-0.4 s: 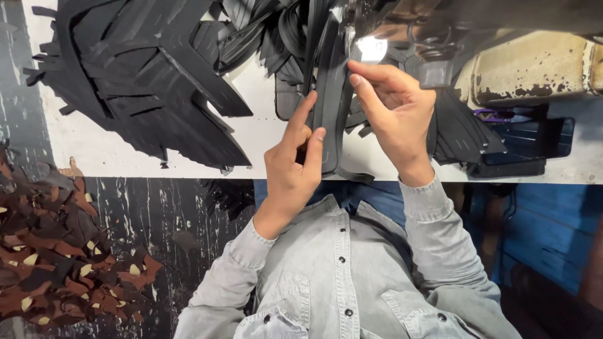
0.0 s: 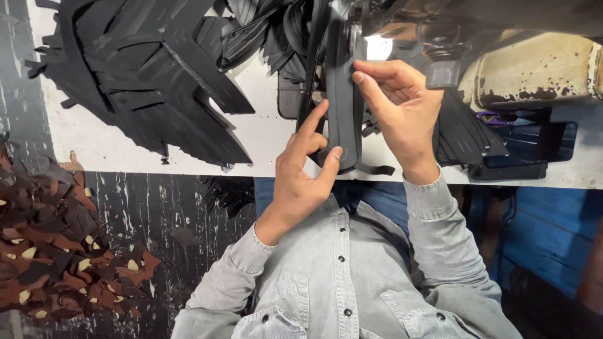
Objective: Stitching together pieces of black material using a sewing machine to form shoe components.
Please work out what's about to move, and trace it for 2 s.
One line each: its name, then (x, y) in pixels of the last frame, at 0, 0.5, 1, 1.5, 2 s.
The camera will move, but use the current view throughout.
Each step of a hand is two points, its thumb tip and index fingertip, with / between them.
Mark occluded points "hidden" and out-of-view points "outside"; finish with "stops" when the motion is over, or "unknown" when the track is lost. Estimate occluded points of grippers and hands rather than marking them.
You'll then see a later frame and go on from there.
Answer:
black shoe piece with strip: (342, 113) (338, 88) (337, 74) (348, 81) (348, 81)
left hand: (336, 153)/(321, 102) (333, 125)/(317, 107) (327, 91)/(320, 45) (301, 119)/(277, 95) (286, 136)/(289, 114)
right hand: (360, 78)/(359, 64) (361, 79)/(359, 66) (418, 79)/(404, 89) (497, 112)/(484, 146) (469, 166)/(471, 180)

